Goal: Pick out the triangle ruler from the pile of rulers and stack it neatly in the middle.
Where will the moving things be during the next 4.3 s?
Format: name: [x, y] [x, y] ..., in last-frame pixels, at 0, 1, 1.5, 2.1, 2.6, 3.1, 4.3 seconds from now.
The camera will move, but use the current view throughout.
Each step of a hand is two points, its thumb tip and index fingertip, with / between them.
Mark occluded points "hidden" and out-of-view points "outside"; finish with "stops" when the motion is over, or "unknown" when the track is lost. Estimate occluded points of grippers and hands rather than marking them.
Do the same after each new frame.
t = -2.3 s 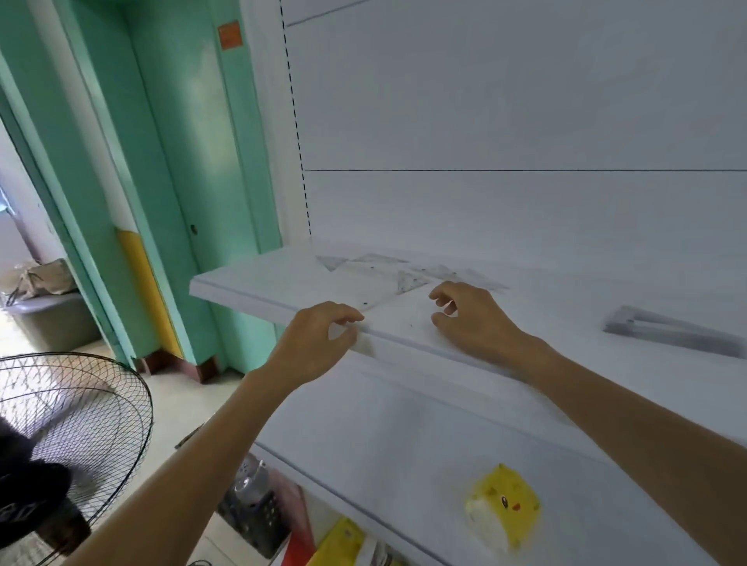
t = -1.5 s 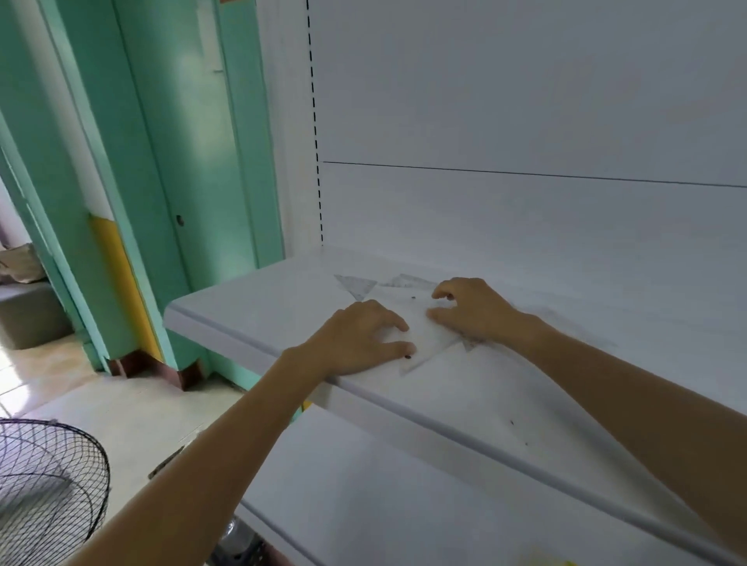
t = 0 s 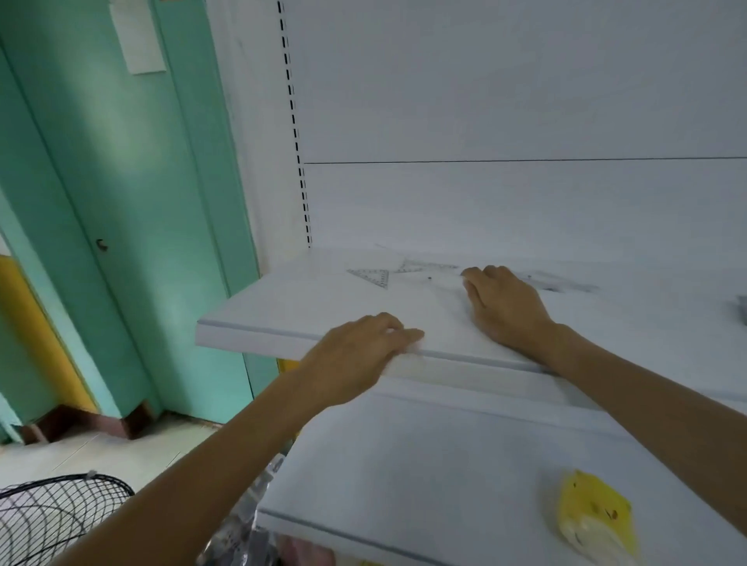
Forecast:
clear straight ruler: [465, 281] outside outside outside outside outside outside
clear triangle ruler with faint markings: [418, 348] outside outside outside outside outside outside
left hand: [395, 340]/[426, 318] outside outside outside outside outside outside
right hand: [468, 278]/[465, 275] outside outside outside outside outside outside

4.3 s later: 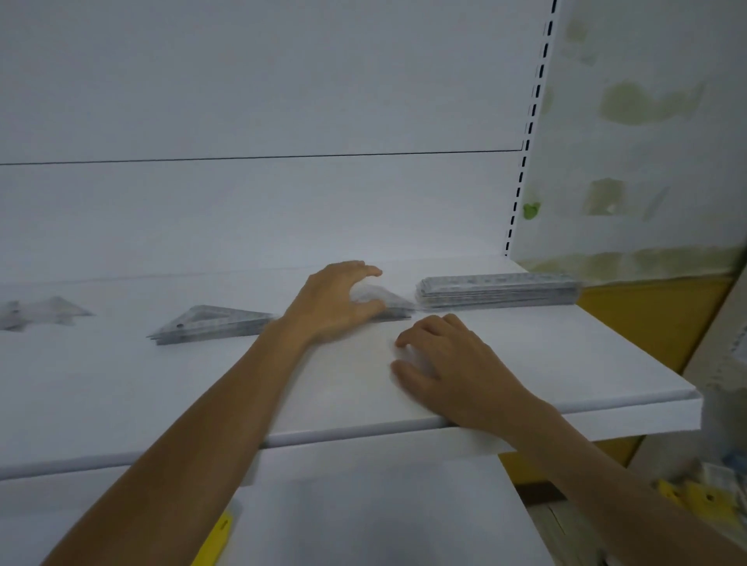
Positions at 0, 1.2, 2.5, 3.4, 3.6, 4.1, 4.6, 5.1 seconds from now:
clear triangle ruler with black markings: outside outside outside outside outside [106, 370] [86, 346] [97, 327]
clear narrow triangle ruler: hidden outside outside outside [21, 373] [255, 317] [211, 308] [204, 314]
left hand: [382, 298]/[383, 269] outside outside outside outside [88, 378]/[123, 344] [83, 362]/[95, 320] [94, 342]/[106, 305]
right hand: [389, 354]/[390, 332] outside [2, 294]/[16, 301] outside outside/[18, 354] [242, 334]/[256, 297] [202, 313]/[208, 291] [194, 320]/[198, 295]

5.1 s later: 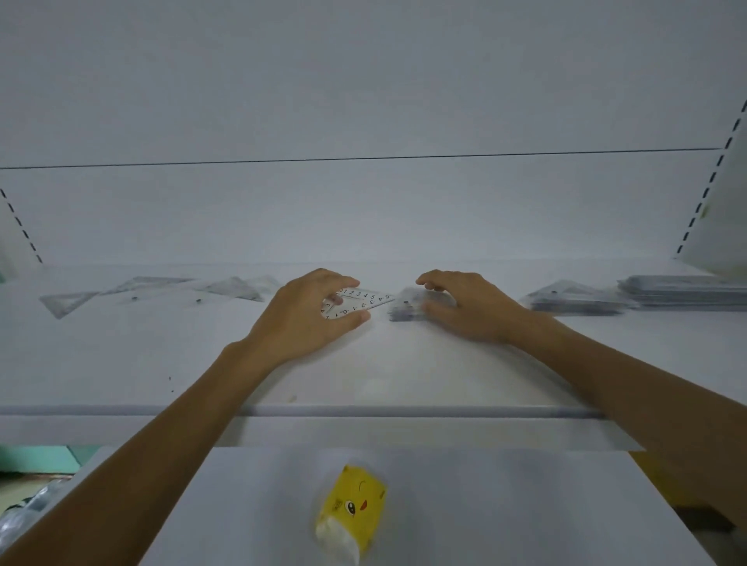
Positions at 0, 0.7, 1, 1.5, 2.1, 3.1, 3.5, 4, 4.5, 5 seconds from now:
clear triangle ruler with black markings: [355, 301] [502, 280] [579, 277] [580, 274] [578, 292] hidden hidden hidden hidden hidden
clear triangle ruler with black markings: [65, 303] [65, 303] [65, 303] [65, 303] [65, 303] [65, 303] [65, 303] [65, 303] [60, 310] outside
clear narrow triangle ruler with black markings: [146, 282] [146, 282] [146, 282] [146, 282] [146, 282] [146, 282] [146, 282] [146, 282] [127, 287] [46, 314]
left hand: [368, 313]/[362, 283] [523, 294]/[506, 264] [602, 294]/[580, 261] [600, 286]/[586, 261] [591, 289]/[581, 277] [150, 384]/[160, 355] [9, 407]/[29, 374] [23, 318]/[36, 301] [51, 318]/[70, 308] outside
right hand: [423, 302]/[416, 280] [609, 314]/[588, 290] [657, 337]/[637, 328] [654, 332]/[634, 323] [651, 331]/[630, 319] [250, 323]/[244, 299] [162, 336]/[165, 318] [145, 279]/[162, 269] [117, 286]/[135, 279] [49, 301]/[53, 302]

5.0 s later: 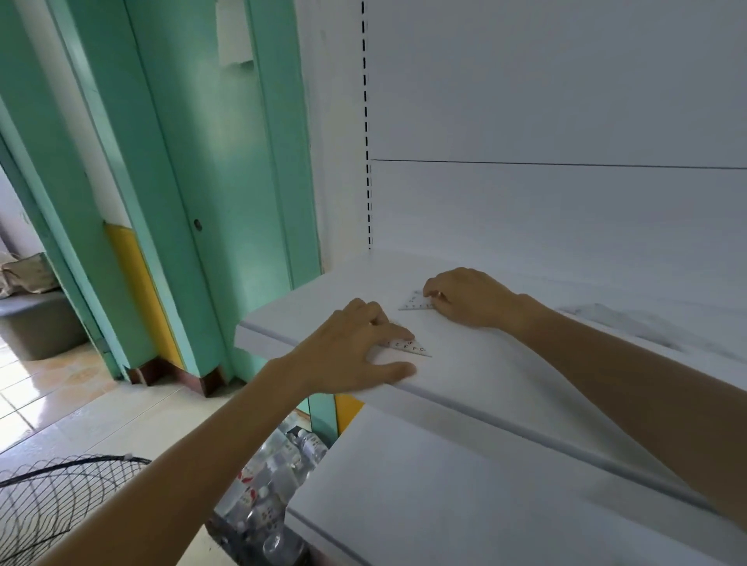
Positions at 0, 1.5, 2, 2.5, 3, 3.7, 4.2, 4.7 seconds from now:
clear triangle ruler with black markings: [404, 345] [418, 386] outside outside outside outside outside outside
clear narrow triangle ruler with black markings: [420, 302] [507, 305] outside outside outside outside outside outside
left hand: [413, 365]/[415, 331] [422, 398]/[429, 348] outside/[729, 379] outside outside outside outside outside
right hand: [433, 292]/[425, 292] [539, 322]/[520, 321] outside outside outside outside outside unknown

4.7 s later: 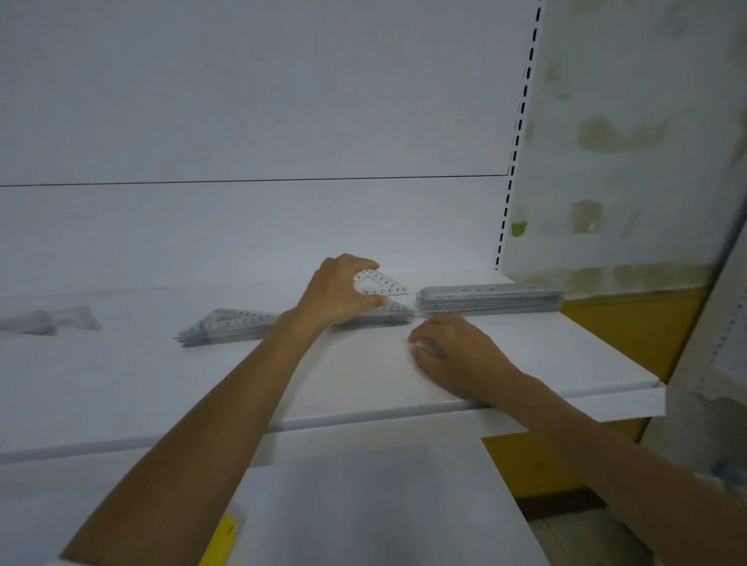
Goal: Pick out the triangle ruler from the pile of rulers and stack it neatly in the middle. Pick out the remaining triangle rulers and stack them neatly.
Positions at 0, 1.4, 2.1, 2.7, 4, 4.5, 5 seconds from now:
clear triangle ruler with black markings: [378, 284] [373, 304] [367, 302] stops
clear triangle ruler with faint markings: outside outside outside outside outside outside [61, 304]
clear triangle ruler with a dark dot: hidden hidden hidden [54, 314] outside [51, 343] [237, 313]
left hand: [388, 301]/[378, 267] [362, 303]/[366, 287] outside/[15, 302] outside outside outside [90, 313]/[109, 301]
right hand: [413, 341]/[407, 334] [407, 340]/[399, 317] [79, 297]/[71, 278] [28, 326]/[57, 302] outside [42, 352]/[65, 322] [238, 330]/[251, 294]

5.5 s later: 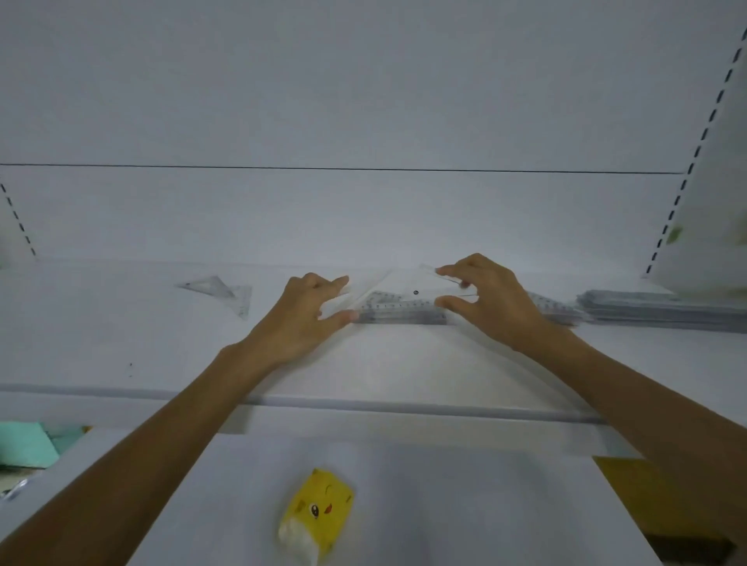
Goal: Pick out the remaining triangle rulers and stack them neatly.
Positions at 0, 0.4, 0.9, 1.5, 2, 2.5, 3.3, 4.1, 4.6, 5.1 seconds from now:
clear triangle ruler with faint markings: [360, 292] [313, 293] [345, 278] [398, 298] [402, 304] hidden hidden hidden hidden hidden
clear triangle ruler with a dark dot: [432, 286] [393, 297] [389, 303] hidden hidden hidden hidden hidden hidden hidden
clear triangle ruler with faint markings: hidden hidden hidden [189, 281] hidden hidden [170, 289] [138, 311] [51, 372] [126, 308]
small clear triangle ruler: [239, 299] [239, 299] [239, 299] [239, 299] hidden hidden [210, 283] [206, 282] [195, 304] [195, 289]
left hand: [354, 311]/[348, 277] [323, 312]/[314, 288] [366, 292]/[361, 263] [410, 306]/[405, 290] [295, 295]/[293, 278] [87, 349]/[92, 332] [170, 291]/[189, 281] [113, 305]/[148, 297] [30, 421]/[106, 338] [91, 313]/[129, 300]
right hand: [435, 297]/[436, 267] [385, 297]/[385, 290] [404, 331]/[403, 320] [393, 346]/[393, 331] [318, 324]/[309, 302] [172, 309]/[167, 286] [191, 290]/[209, 278] [215, 288]/[215, 290] [193, 310]/[194, 300] [191, 292]/[207, 293]

